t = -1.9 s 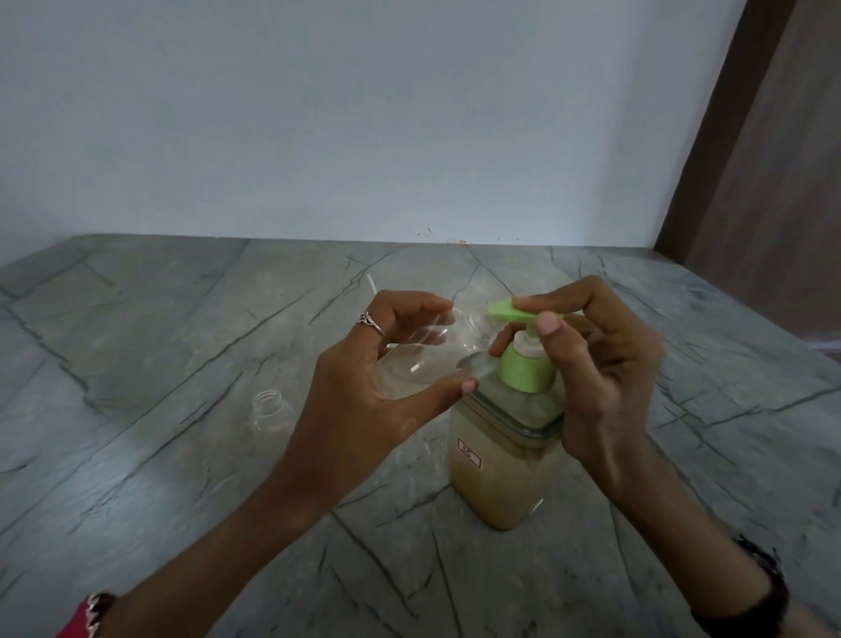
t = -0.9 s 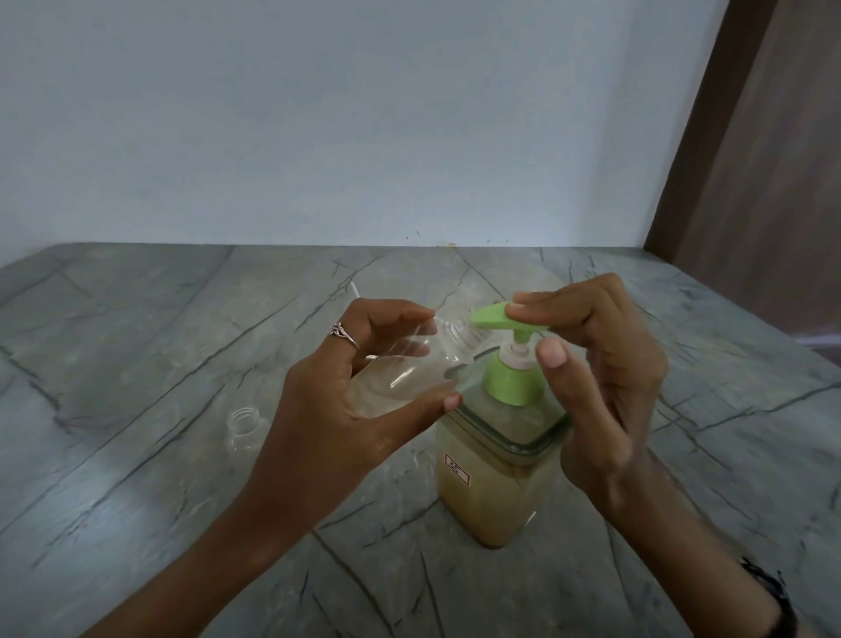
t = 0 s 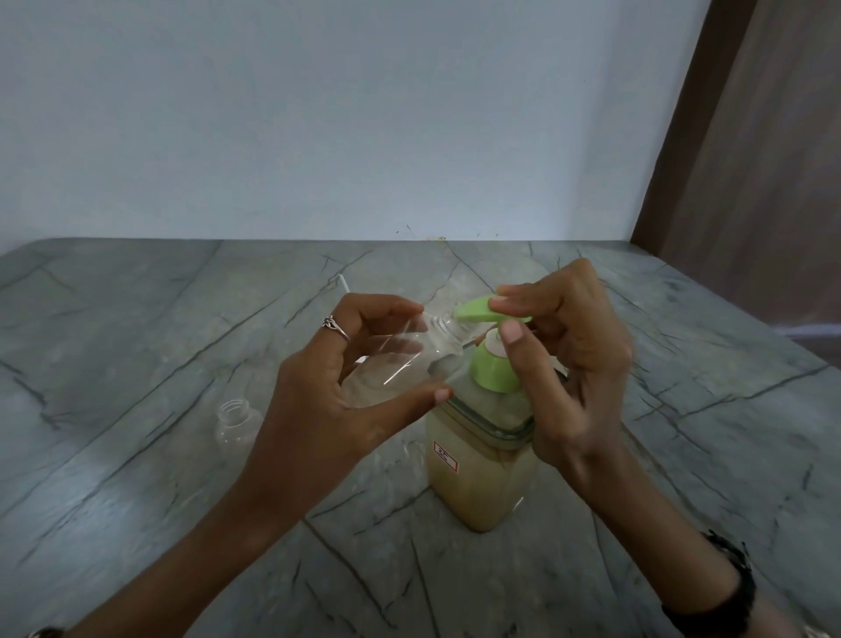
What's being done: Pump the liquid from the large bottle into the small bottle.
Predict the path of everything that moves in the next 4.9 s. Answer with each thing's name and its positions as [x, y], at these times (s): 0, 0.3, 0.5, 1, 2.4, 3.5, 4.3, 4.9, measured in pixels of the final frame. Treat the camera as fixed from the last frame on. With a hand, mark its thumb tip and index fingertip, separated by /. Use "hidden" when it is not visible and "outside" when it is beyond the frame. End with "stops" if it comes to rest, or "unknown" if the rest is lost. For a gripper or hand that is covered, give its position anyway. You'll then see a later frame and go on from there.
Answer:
right hand: [511, 310]/[493, 300] [502, 304]/[504, 329] [514, 316]/[495, 302] [507, 327]/[489, 284] [478, 333]/[496, 332] [480, 336]/[486, 313] [486, 329]/[472, 296] [516, 298]/[472, 276]

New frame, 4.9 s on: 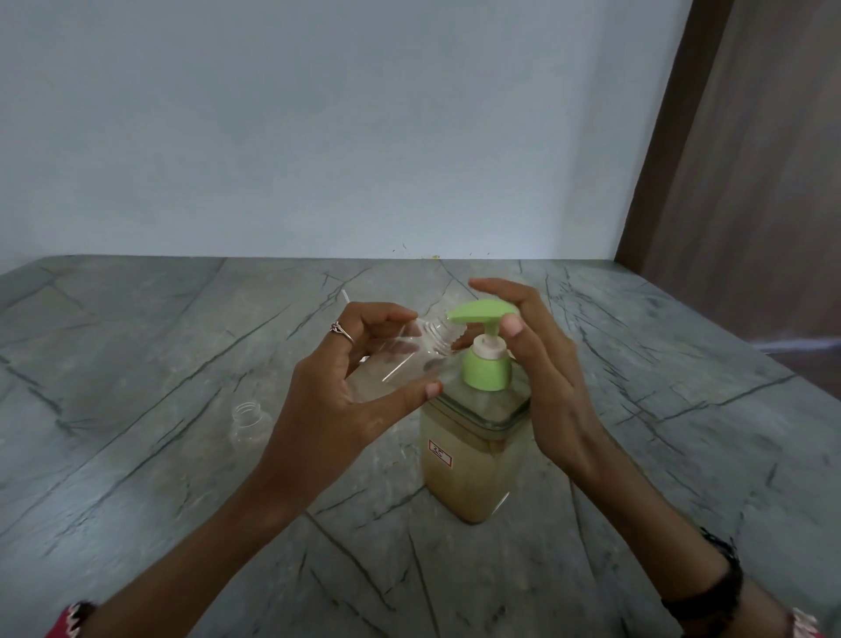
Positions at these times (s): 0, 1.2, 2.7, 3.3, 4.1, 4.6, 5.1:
right hand: [500, 309]/[462, 290] [455, 303]/[431, 336] [450, 300]/[429, 336] [464, 317]/[444, 330] [484, 307]/[473, 311] [495, 311]/[475, 306] [500, 308]/[486, 324]

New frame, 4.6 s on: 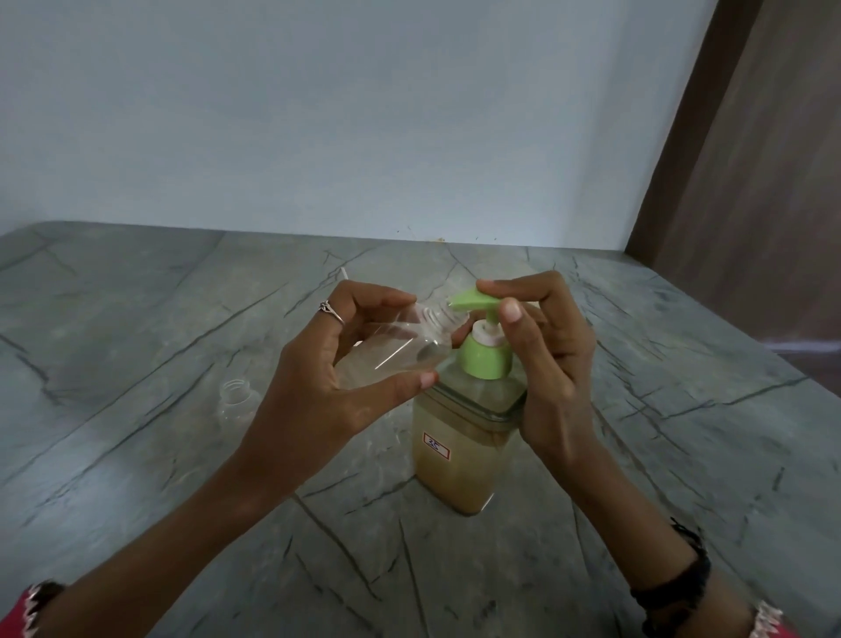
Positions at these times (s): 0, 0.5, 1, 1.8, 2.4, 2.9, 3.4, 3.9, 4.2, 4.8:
right hand: [503, 295]/[481, 288] [508, 291]/[492, 307] [504, 312]/[485, 284] [501, 306]/[480, 284] [496, 291]/[481, 306] [494, 314]/[482, 274] [496, 303]/[485, 290] [495, 306]/[482, 274] [490, 293]/[483, 291] [508, 299]/[478, 275]

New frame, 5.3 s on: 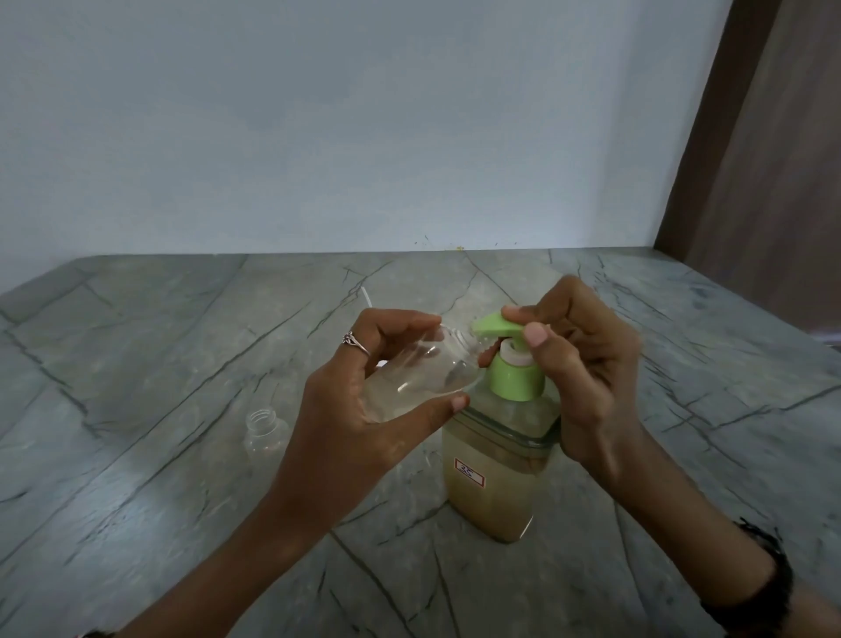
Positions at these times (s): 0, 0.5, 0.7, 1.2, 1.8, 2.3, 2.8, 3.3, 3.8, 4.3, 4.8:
right hand: [522, 311]/[517, 324] [527, 322]/[503, 296] [523, 319]/[517, 320] [535, 331]/[509, 286] [532, 326]/[517, 304] [539, 320]/[513, 278] [547, 306]/[502, 306] [534, 329]/[503, 284] [546, 313]/[501, 309] [527, 355]/[496, 297] [524, 337]/[498, 324]

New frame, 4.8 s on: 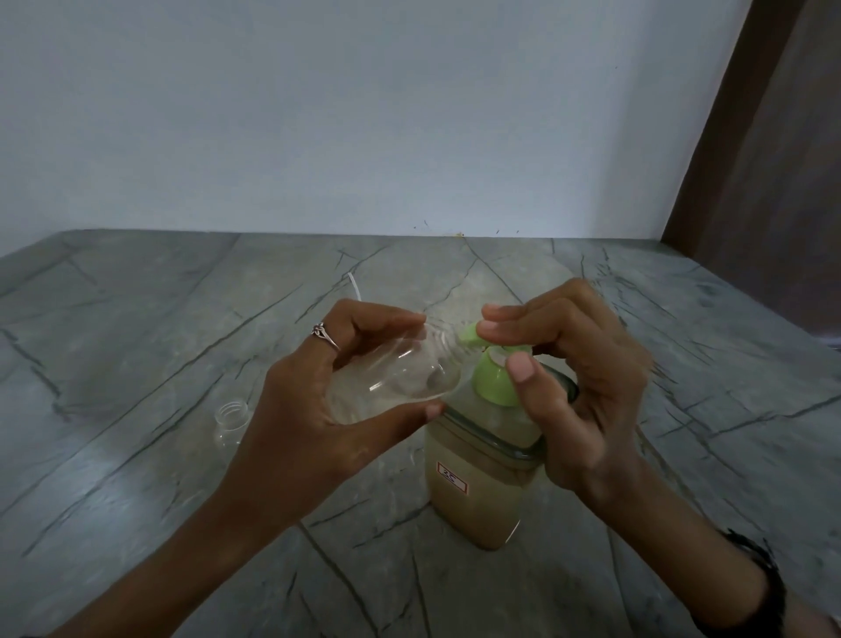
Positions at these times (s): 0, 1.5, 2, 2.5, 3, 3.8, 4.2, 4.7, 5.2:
small clear plastic bottle: [396, 376] [403, 383] [404, 384] [406, 386] [405, 387] [407, 390] stops
left hand: [448, 408]/[424, 316] [457, 410]/[429, 320] [459, 407]/[427, 326] [459, 408]/[427, 326] [457, 411]/[425, 327] [463, 416]/[440, 330] [465, 418]/[443, 344] stops
right hand: [516, 334]/[488, 318] [510, 330]/[482, 299] [514, 342]/[479, 307] [504, 316]/[489, 329] [504, 357]/[484, 302] [521, 337]/[481, 309] [520, 344]/[480, 308] [519, 345]/[483, 320] [525, 342]/[486, 304]

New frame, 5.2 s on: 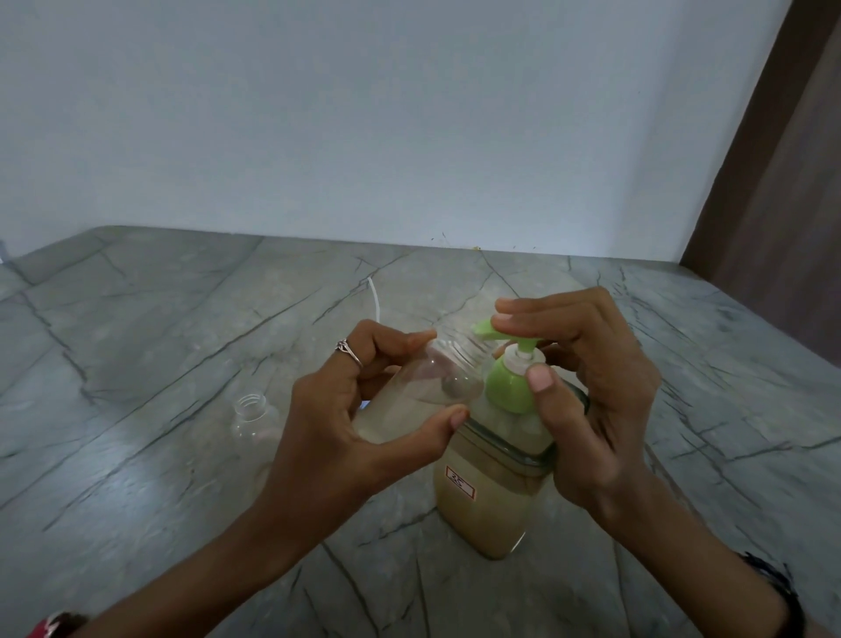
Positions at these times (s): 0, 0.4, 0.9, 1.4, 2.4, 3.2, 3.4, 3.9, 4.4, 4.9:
large bottle with green pump: [497, 462] [496, 462] [500, 465] [501, 468] [504, 470] [507, 471] [507, 472] stops
right hand: [534, 349]/[497, 310] [523, 336]/[496, 345] [536, 351]/[504, 307] [535, 327]/[510, 335] [513, 353]/[516, 302] [515, 352]/[510, 311] [523, 354]/[515, 308] [523, 359]/[523, 344] [518, 354]/[514, 307] [517, 359]/[522, 340]

